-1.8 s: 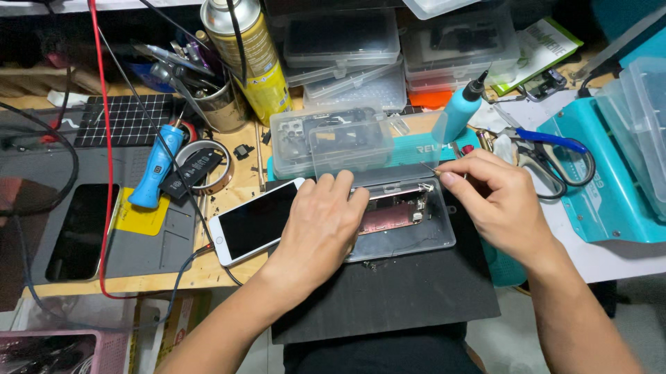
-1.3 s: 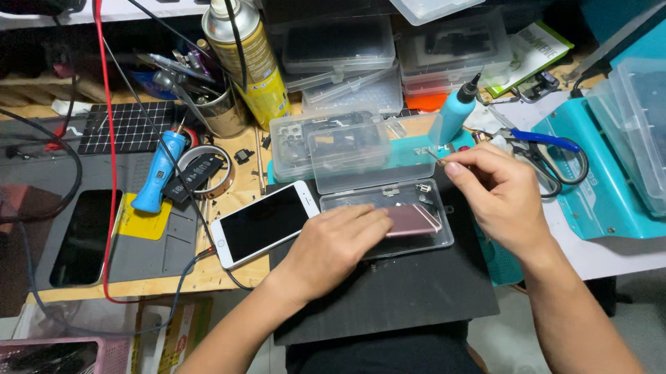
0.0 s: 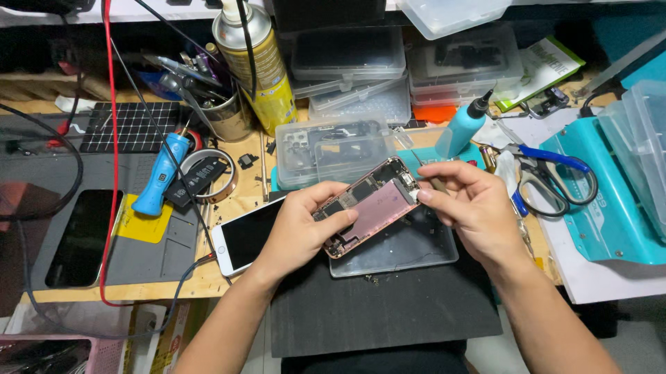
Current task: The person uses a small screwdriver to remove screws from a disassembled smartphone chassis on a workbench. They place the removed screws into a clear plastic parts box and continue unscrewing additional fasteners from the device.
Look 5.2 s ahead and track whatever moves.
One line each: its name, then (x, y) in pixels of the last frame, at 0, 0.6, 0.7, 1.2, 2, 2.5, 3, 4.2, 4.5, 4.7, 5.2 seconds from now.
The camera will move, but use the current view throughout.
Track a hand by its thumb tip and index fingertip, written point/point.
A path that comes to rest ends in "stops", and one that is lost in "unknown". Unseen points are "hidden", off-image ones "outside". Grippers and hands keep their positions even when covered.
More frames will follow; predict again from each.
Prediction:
pink smartphone chassis: (366, 208) (343, 209) (343, 209) (367, 214) (364, 218) (368, 229) (366, 223) (310, 207) (305, 207) (306, 207) (339, 237)
small bronze screwdriver: (441, 187) (447, 203) (449, 199) (482, 191) (451, 197) (434, 192) (437, 185) (460, 194) (449, 194) (454, 190) (457, 194)
left hand: (355, 216)/(360, 197) (333, 215)/(338, 199) (335, 213)/(339, 195) (352, 221)/(356, 201) (351, 223)/(350, 201) (360, 231)/(362, 210) (357, 223)/(354, 190) (330, 221)/(308, 157) (325, 222)/(303, 163) (326, 225)/(304, 164) (357, 269)/(356, 212)
right hand: (425, 195)/(421, 172) (445, 195)/(422, 172) (436, 197)/(422, 173) (477, 180)/(433, 198) (413, 217)/(410, 213) (409, 207)/(413, 206) (417, 198)/(413, 192) (483, 158)/(448, 184) (441, 202)/(438, 192) (445, 199)/(446, 186) (444, 207)/(443, 192)

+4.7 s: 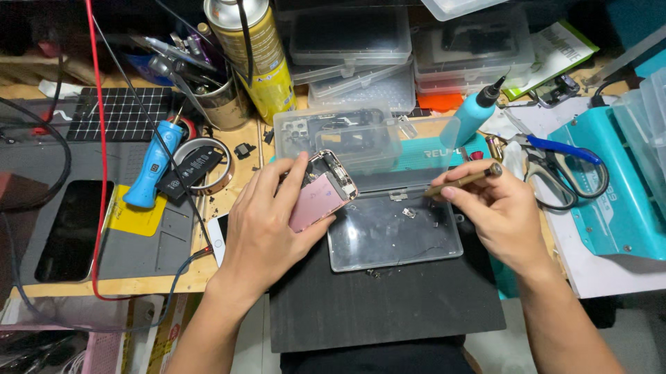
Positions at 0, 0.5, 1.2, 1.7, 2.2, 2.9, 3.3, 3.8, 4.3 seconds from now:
pink smartphone chassis: (307, 201) (341, 232) stops
small bronze screwdriver: (460, 182) (462, 187) (484, 187) (490, 192) (490, 201) (486, 221) (481, 227) (459, 219) (418, 206)
left hand: (327, 218)/(304, 155) (359, 263)/(358, 205) (407, 244)/(408, 206) (424, 237)/(418, 219) (412, 233)/(408, 226) (408, 235)/(402, 229) (406, 233)/(400, 229) (379, 253)/(367, 204) (370, 256)/(365, 201)
right hand: (450, 192)/(451, 178) (448, 199)/(448, 184) (476, 191)/(476, 178) (485, 194)/(482, 183) (474, 207)/(483, 192) (463, 229)/(480, 213) (456, 233)/(472, 216) (439, 227)/(453, 209) (409, 217)/(425, 173)

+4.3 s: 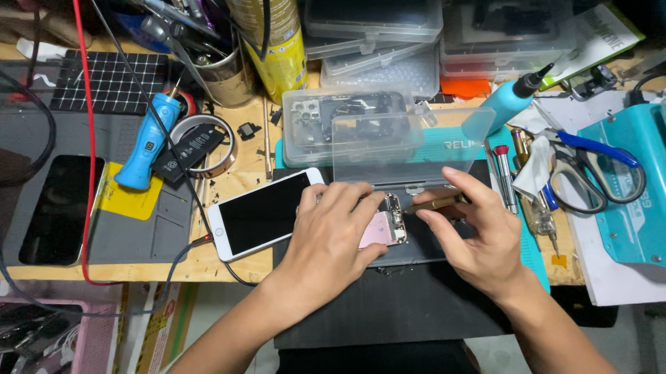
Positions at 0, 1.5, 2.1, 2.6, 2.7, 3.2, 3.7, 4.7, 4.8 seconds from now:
small bronze screwdriver: (437, 204) (429, 198) (428, 193) (431, 195) (431, 195) (432, 196) (434, 192) (432, 193) (428, 194)
right hand: (425, 213)/(449, 168) (422, 206)/(424, 170) (418, 208)/(432, 158) (424, 207)/(439, 161) (423, 209)/(438, 162) (416, 210)/(433, 170) (417, 201)/(436, 161) (423, 202)/(434, 166) (425, 207)/(427, 165)

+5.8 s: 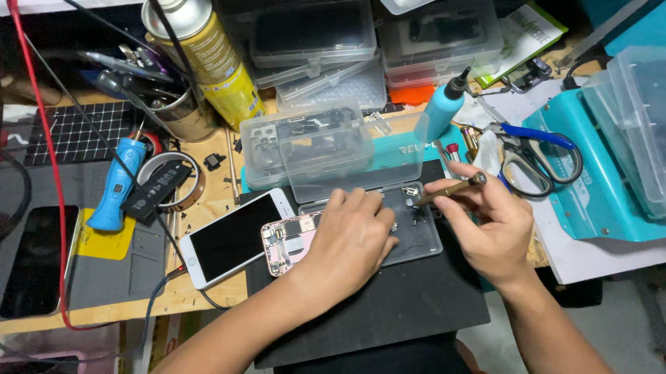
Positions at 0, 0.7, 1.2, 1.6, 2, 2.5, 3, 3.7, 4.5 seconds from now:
small bronze screwdriver: (448, 190) (429, 186) (422, 203) (410, 210) (410, 210) (416, 205) (452, 186) (436, 198) (428, 203)
small metal bracket: (394, 225) (392, 205) (391, 208) hidden hidden hidden hidden hidden hidden
left hand: (392, 244)/(385, 228) (389, 218)/(388, 200) (393, 218)/(391, 200) (393, 223)/(384, 214) (379, 215)/(379, 207) (370, 215)/(374, 210) (378, 242)/(392, 231) (372, 244)/(385, 230) (375, 244)/(387, 228)
right hand: (443, 200)/(454, 164) (422, 198)/(411, 185) (401, 207)/(406, 213) (400, 214)/(406, 212) (406, 220)/(414, 216) (408, 214)/(414, 219) (460, 167)/(439, 189) (433, 192)/(426, 197) (426, 194)/(420, 204)

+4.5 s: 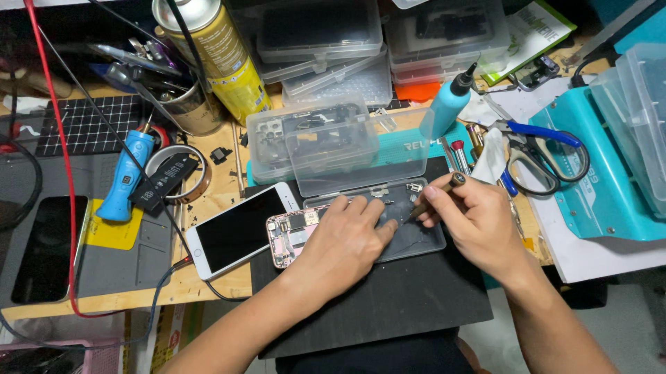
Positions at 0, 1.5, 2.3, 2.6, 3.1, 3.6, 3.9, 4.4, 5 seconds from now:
small bronze screwdriver: (432, 199) (423, 190) (421, 195) (422, 198) (399, 205) (394, 207) stops
left hand: (378, 239)/(390, 224) (360, 235)/(353, 220) (351, 233)/(346, 228) (355, 237)/(343, 210) (351, 258)/(341, 200) stops
right hand: (430, 191)/(424, 201) (416, 202)/(418, 181) (411, 210)/(414, 187) (410, 211)/(414, 188) (396, 218)/(410, 165) (392, 219)/(404, 167) (394, 218)/(405, 167) (392, 218)/(403, 168) (384, 220)/(393, 177)

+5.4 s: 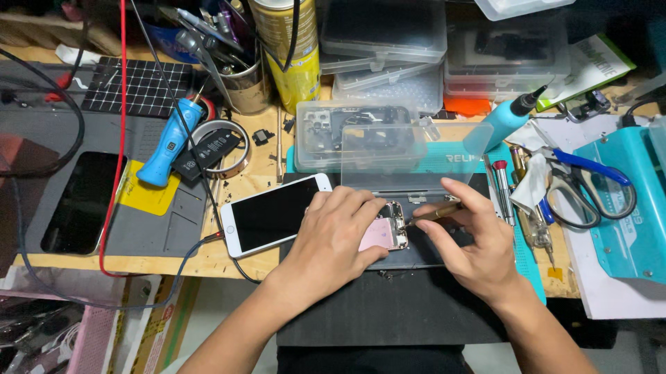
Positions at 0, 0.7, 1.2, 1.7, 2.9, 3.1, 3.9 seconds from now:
small bronze screwdriver: (437, 213) (437, 215) (436, 215) (438, 216) (438, 215) (437, 215) (471, 231)
left hand: (381, 256)/(381, 203) (382, 256)/(381, 204) (382, 256)/(380, 204) (382, 256)/(381, 204) (382, 256)/(381, 205) (382, 256)/(381, 205) (409, 252)/(399, 238)
right hand: (425, 225)/(448, 180) (426, 226)/(447, 182) (425, 227)/(446, 183) (426, 227)/(450, 183) (427, 226)/(451, 182) (425, 225)/(449, 181) (457, 244)/(507, 198)

